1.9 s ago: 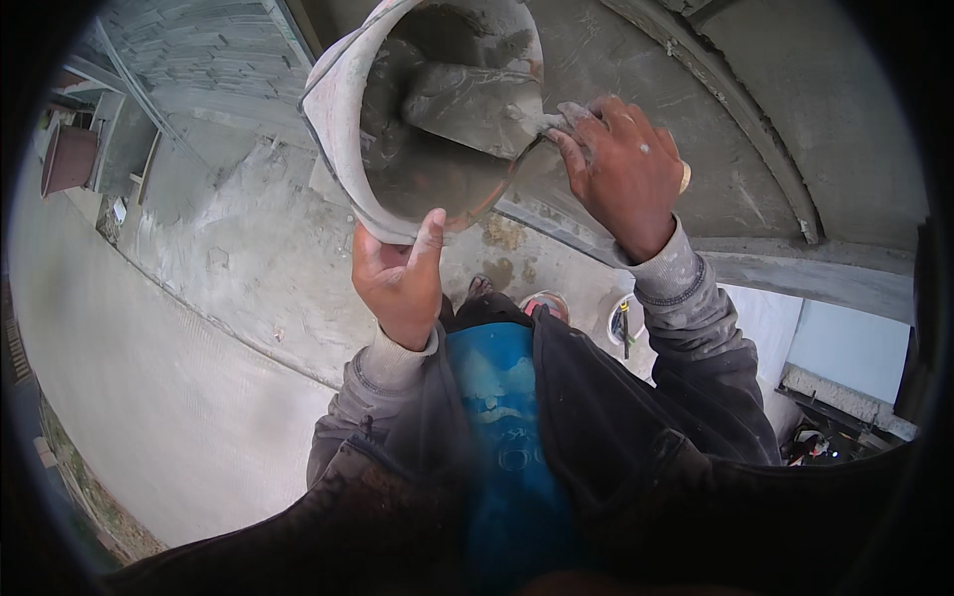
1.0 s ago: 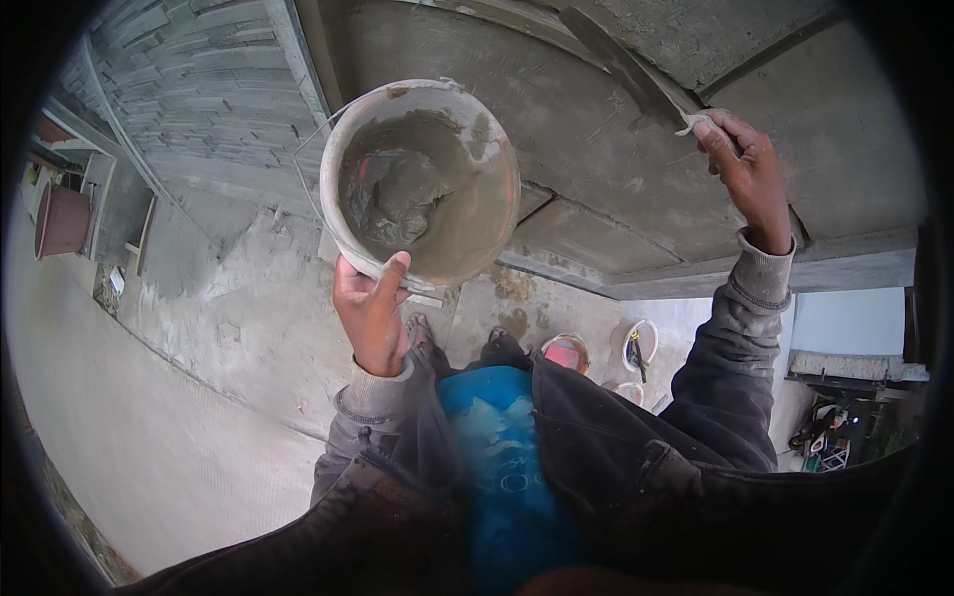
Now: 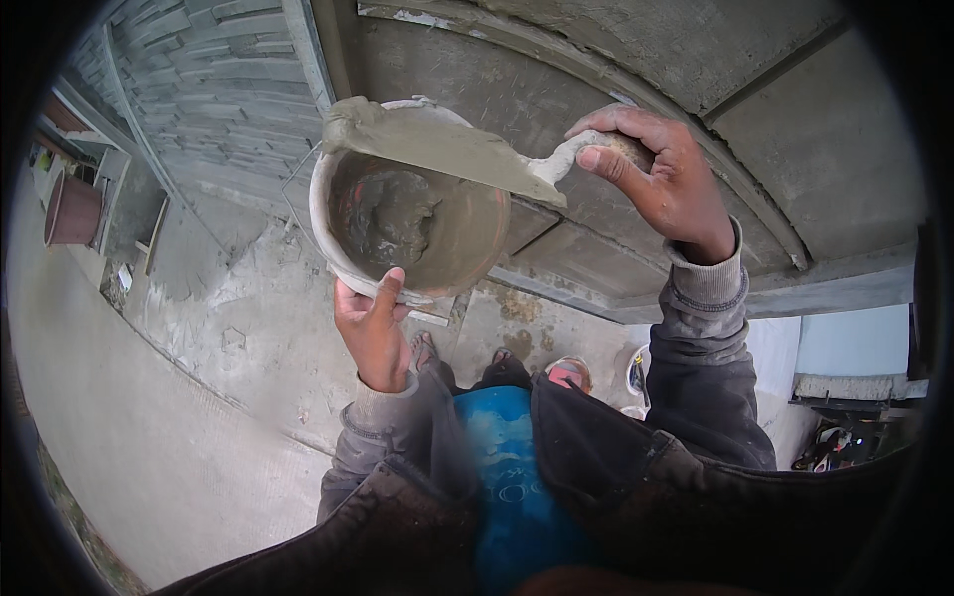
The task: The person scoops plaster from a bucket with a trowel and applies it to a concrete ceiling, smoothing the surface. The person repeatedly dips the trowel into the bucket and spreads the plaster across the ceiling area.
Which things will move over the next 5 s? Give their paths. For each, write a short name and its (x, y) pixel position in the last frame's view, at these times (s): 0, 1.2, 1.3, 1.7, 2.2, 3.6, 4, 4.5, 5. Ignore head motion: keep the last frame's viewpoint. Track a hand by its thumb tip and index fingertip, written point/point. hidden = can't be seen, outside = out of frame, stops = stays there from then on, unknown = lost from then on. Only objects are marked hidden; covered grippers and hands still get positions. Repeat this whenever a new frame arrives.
white plaster bucket: (410, 206) (418, 166) (400, 174) (400, 197) (419, 164) (534, 331) (499, 306) (452, 266) (396, 241)
wooden-handled metal trowel: (514, 167) (524, 174) (507, 156) (572, 37) (493, 231) (548, 383) (464, 344) (408, 308) (623, 232)
left hand: (393, 269)/(368, 254) (405, 239)/(378, 218) (386, 238)/(363, 219) (382, 257)/(364, 244) (411, 251)/(386, 224) (484, 373)/(481, 345) (435, 326)/(439, 299) (382, 251)/(397, 232) (351, 231)/(363, 217)
right hand: (574, 155)/(572, 137) (554, 184)/(567, 167) (549, 168)/(564, 150) (605, 37)/(599, 53) (545, 212)/(556, 197) (549, 389)/(549, 398) (450, 388)/(463, 386) (409, 328)/(386, 337) (608, 205)/(584, 177)

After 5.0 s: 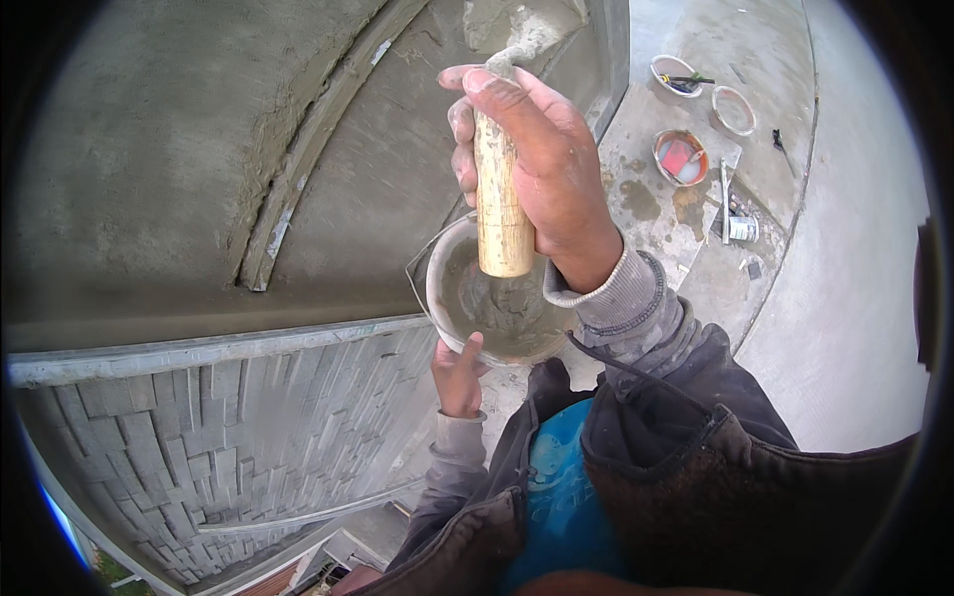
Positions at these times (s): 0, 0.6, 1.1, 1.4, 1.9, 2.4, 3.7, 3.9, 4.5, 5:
white plaster bucket: (499, 294) (488, 306) (542, 271) (534, 259) (446, 321) (488, 278) (579, 153) (529, 154) (460, 249) (517, 196)
wooden-handled metal trowel: (510, 63) (511, 164) (556, 314) (542, 328) (386, 95) (570, 232) (588, 211) (560, 167) (430, 8) (564, 145)
left hand: (477, 336)/(467, 321) (458, 344)/(452, 328) (500, 322)/(489, 296) (482, 310)/(476, 288) (441, 349)/(437, 333) (457, 319)/(451, 303) (546, 198)/(530, 186) (493, 204)/(486, 196) (460, 284)/(455, 272) (488, 238)/(480, 223)
right hand: (477, 73)/(450, 96) (458, 212)/(467, 214) (558, 357)/(580, 360) (554, 337)/(558, 365) (329, 118)/(360, 124) (551, 295)/(563, 303) (589, 238)/(601, 260) (581, 180)/(582, 205) (375, 13)/(377, 28) (547, 166)/(540, 199)

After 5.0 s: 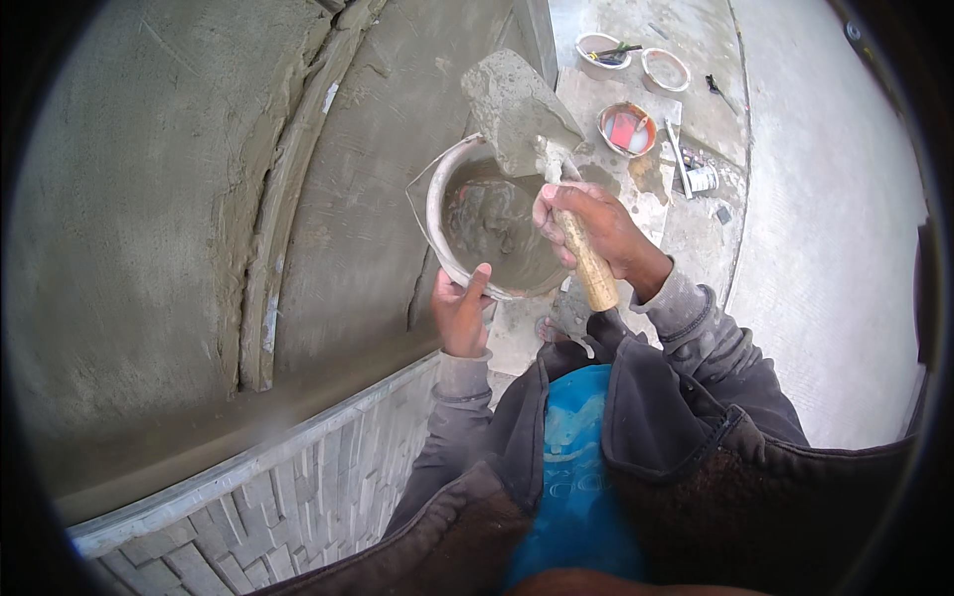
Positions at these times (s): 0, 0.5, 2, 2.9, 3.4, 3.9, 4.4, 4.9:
white plaster bucket: (501, 218) (480, 270) (549, 213) (542, 202) (479, 274) (488, 274) (541, 198) (504, 183)
wooden-handled metal trowel: (552, 161) (383, 70) (597, 219) (561, 254) (522, 30) (482, 80) (565, 240) (550, 165)
left hand: (483, 268)/(469, 255) (476, 316)/(460, 304) (540, 276)/(521, 263) (510, 257)/(492, 246) (460, 318)/(450, 306) (466, 319)/(455, 310) (510, 256)/(490, 236) (469, 239)/(462, 227)
right hand: (541, 187)/(539, 220) (335, 86)/(337, 115) (590, 240)/(613, 249) (571, 264)/(585, 285) (475, 33)/(451, 56) (447, 119)/(443, 136) (576, 280)/(600, 282) (570, 172)/(575, 197)

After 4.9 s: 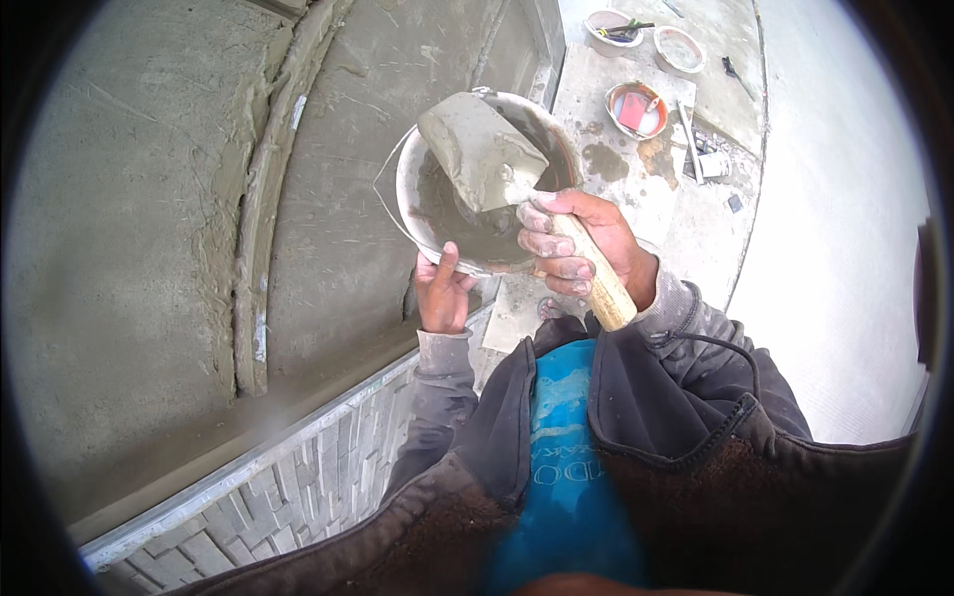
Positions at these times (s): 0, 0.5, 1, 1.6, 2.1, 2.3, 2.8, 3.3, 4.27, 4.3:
white plaster bucket: (487, 185) (447, 276) (515, 190) (528, 95) (479, 178) (472, 181) (545, 86) (567, 38) (526, 72) (531, 67)
wooden-handled metal trowel: (522, 185) (353, 29) (573, 184) (567, 97) outside outside (603, 88) (598, 68) outside (584, 8)
left hand: (450, 246)/(445, 231) (449, 313)/(441, 299) (488, 244)/(475, 229) (501, 149)/(488, 141) (475, 220)/(463, 208) (470, 222)/(461, 212) (519, 130)/(502, 120) (538, 77)/(519, 73) (505, 109)/(487, 106) (513, 105)/(495, 102)
right hand: (545, 191)/(548, 221) (292, 42)/(301, 54) (590, 228)/(612, 225) (583, 103)/(596, 121) outside outside (617, 125)/(638, 128) (609, 70)/(625, 88) outside/(576, 3) (593, 18)/(605, 33)

